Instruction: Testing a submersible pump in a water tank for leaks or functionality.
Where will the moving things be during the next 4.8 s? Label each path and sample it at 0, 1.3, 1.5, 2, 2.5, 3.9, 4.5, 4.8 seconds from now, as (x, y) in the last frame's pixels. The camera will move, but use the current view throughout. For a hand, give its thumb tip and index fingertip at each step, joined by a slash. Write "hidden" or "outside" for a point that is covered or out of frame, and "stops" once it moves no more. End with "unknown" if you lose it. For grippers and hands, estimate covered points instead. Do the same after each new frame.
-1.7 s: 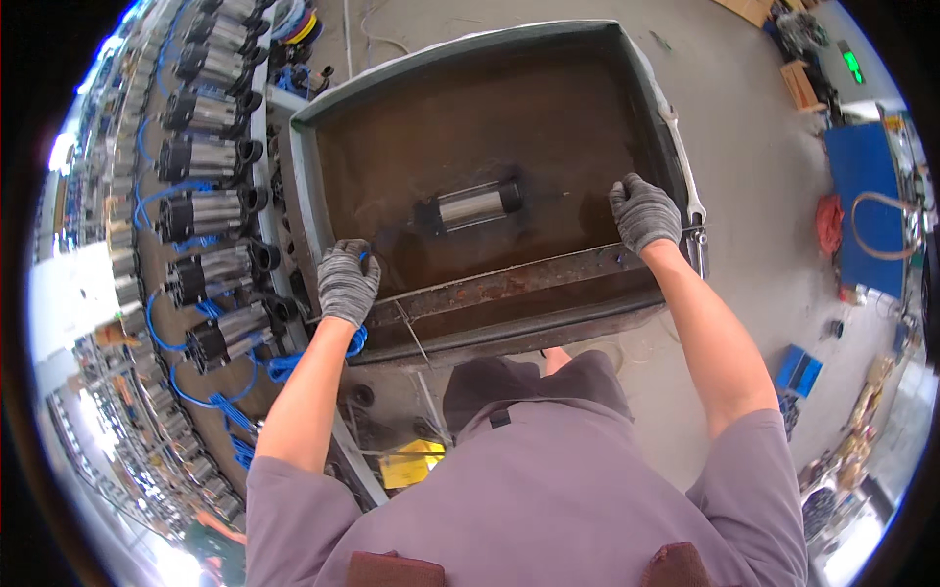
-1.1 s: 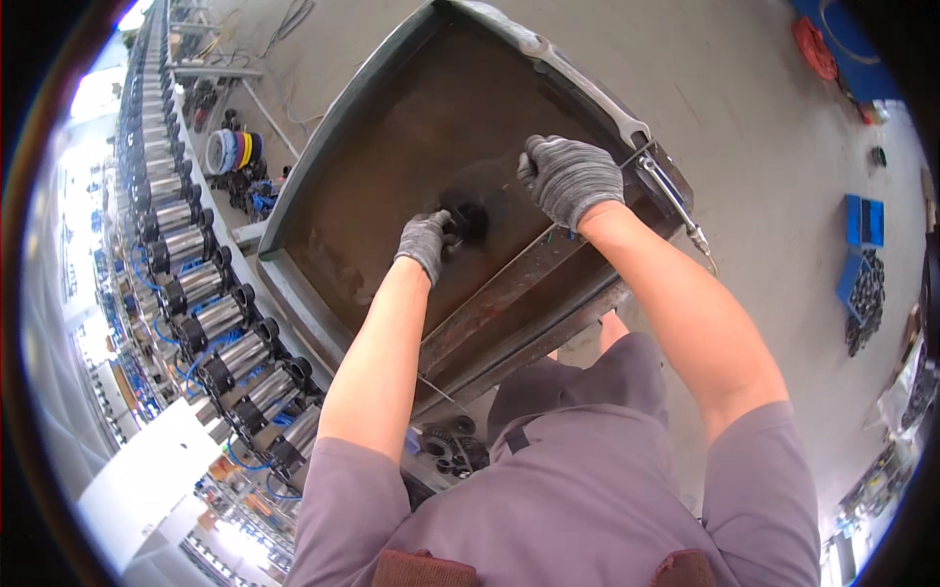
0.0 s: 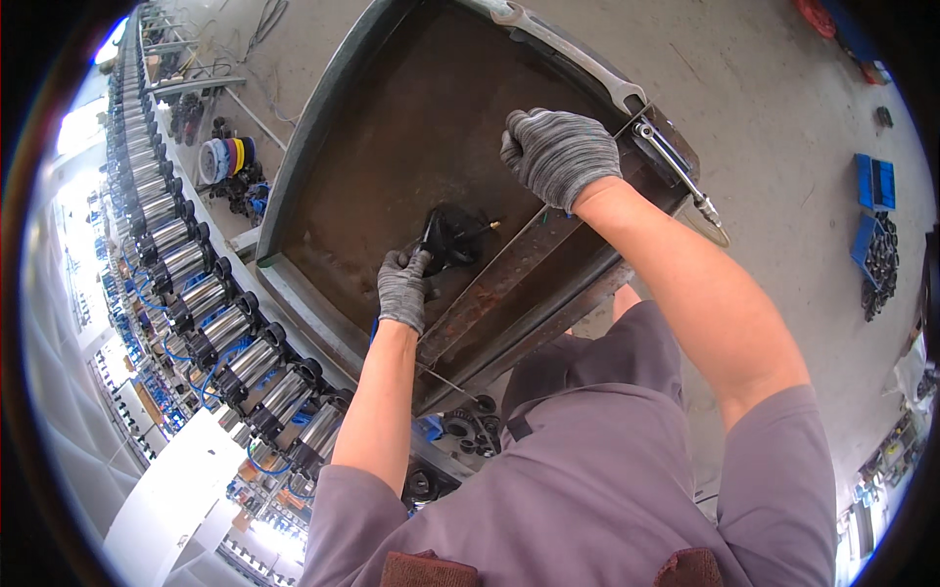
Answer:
steel and black submersible pump: (451, 236) (446, 248) (446, 246) (440, 247) (437, 245) stops
left hand: (426, 249)/(414, 257) (414, 266)/(404, 271) (415, 271)/(408, 269) (411, 271)/(403, 268) (406, 270)/(396, 280) (388, 274)/(389, 280) stops
right hand: (515, 136)/(527, 135) (511, 144)/(520, 142) (512, 145)/(521, 143) (516, 143)/(519, 140) (514, 141)/(524, 141) (547, 161)/(561, 158) stops

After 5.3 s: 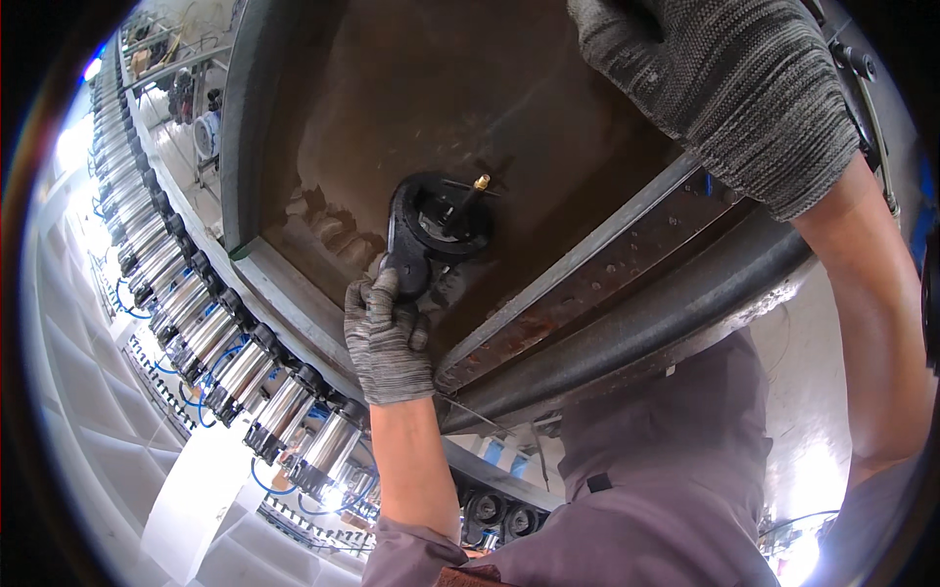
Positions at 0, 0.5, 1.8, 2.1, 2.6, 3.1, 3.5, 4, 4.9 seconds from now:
steel and black submersible pump: (441, 220) (381, 250) (365, 277) (379, 279) (400, 257) (441, 231) (446, 232) stops
left hand: (388, 271)/(377, 287) (348, 298)/(349, 323) (340, 327)/(335, 350) (344, 324)/(337, 351) (370, 310)/(358, 338) (405, 283)/(392, 303) stops
right hand: (626, 31)/(665, 35) (415, 205)/(483, 190) (393, 266)/(388, 256) (416, 264)/(403, 259) (419, 240)/(402, 218) outside outside/(617, 1) outside/(635, 1) outside/(637, 10)

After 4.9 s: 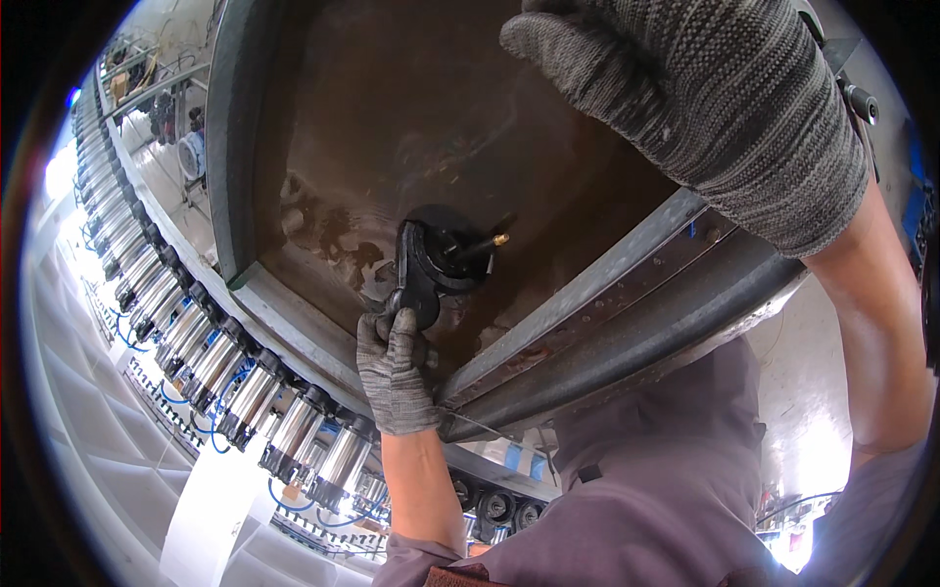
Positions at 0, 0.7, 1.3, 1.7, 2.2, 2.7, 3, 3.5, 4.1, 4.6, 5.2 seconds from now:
steel and black submersible pump: (442, 254) (444, 255) (443, 257) (444, 258) (445, 257) (445, 257) (440, 250) (438, 219) (410, 257) stops
left hand: (408, 309)/(399, 326) (409, 309)/(399, 327) (409, 308)/(396, 329) (407, 309)/(396, 328) (406, 308)/(396, 329) (406, 307)/(396, 325) (388, 295)/(384, 309) (421, 250)/(417, 253) (382, 356)/(392, 355) (380, 347)/(390, 348) (381, 346)/(387, 343)
right hand: (531, 52)/(624, 66) (540, 48)/(622, 59) (537, 57)/(613, 61) (527, 52)/(605, 55) (522, 52)/(597, 50) (522, 52)/(595, 46) (540, 43)/(608, 39) (550, 27)/(594, 30) (555, 19)/(604, 25) (557, 1)/(592, 3) (558, 1)/outside

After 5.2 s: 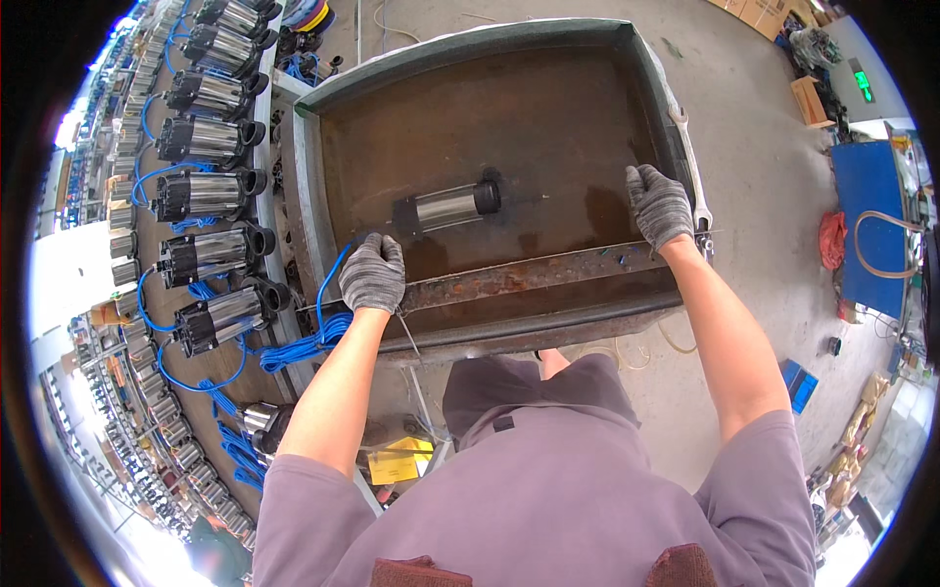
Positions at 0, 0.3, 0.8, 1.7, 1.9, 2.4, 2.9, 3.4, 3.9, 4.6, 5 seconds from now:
bundled blue power cable: (303, 348) (303, 348) (303, 348) (303, 348) (303, 348) (303, 348) (303, 348) (303, 348) (303, 348) (324, 344) (281, 382)
left hand: (387, 237)/(379, 243) (387, 238)/(380, 244) (387, 238)/(380, 244) (393, 237)/(385, 246) (391, 235)/(388, 244) (388, 234)/(384, 232) (392, 234)/(383, 236) (391, 236)/(385, 243) (290, 342)/(310, 353) (312, 331)/(321, 342) (261, 381)/(278, 377)
right hand: (631, 169)/(637, 176) (630, 169)/(637, 177) (630, 169)/(637, 178) (635, 169)/(642, 177) (639, 168)/(646, 176) (637, 170)/(647, 178) (630, 169)/(639, 180) (631, 168)/(640, 180) (629, 171)/(640, 177) (484, 194)/(502, 172) (504, 180)/(523, 151)

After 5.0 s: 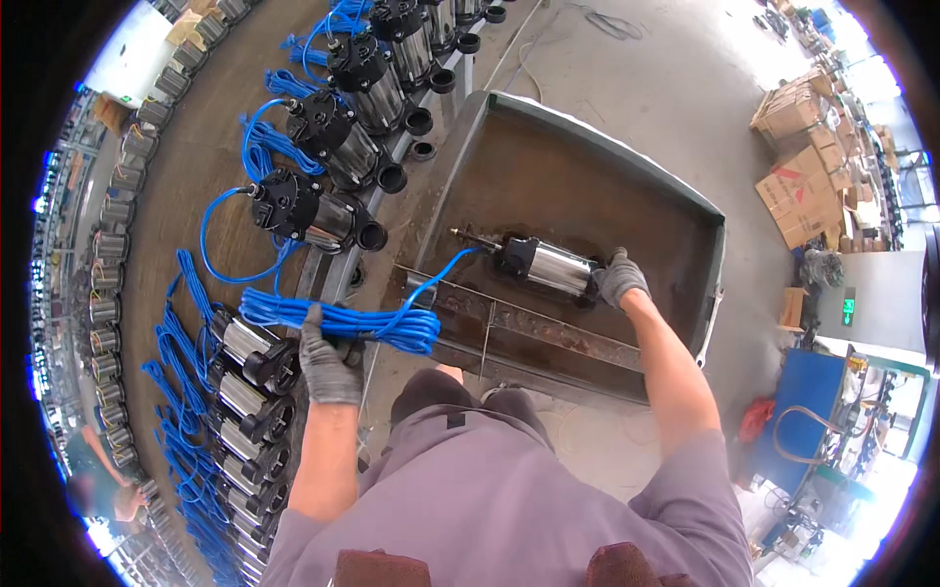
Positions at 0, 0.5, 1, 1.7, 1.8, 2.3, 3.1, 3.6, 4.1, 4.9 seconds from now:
steel and black submersible pump: (555, 270) (596, 324) (544, 364) stops
bundled blue power cable: (341, 320) (224, 318) (219, 267) (260, 283) stops
thin metal test valve fitting: (474, 238) (483, 275) (438, 329) (447, 325) (447, 325) (449, 331) (450, 327) (448, 326) (448, 326) (422, 294)
left hand: (311, 305)/(334, 312) (189, 313)/(205, 309) (210, 251)/(213, 261) (435, 304)/(430, 300) (439, 305)/(434, 305) (438, 333)/(441, 310) (445, 305)/(444, 305) (442, 307)/(440, 316) (444, 311)/(432, 311) (395, 281)/(392, 298)
right hand: (601, 271)/(618, 258) (658, 322)/(665, 306) (597, 368)/(609, 355) (592, 370)/(604, 352) (589, 369)/(603, 353) (587, 368)/(602, 354) (594, 366)/(603, 355) stops

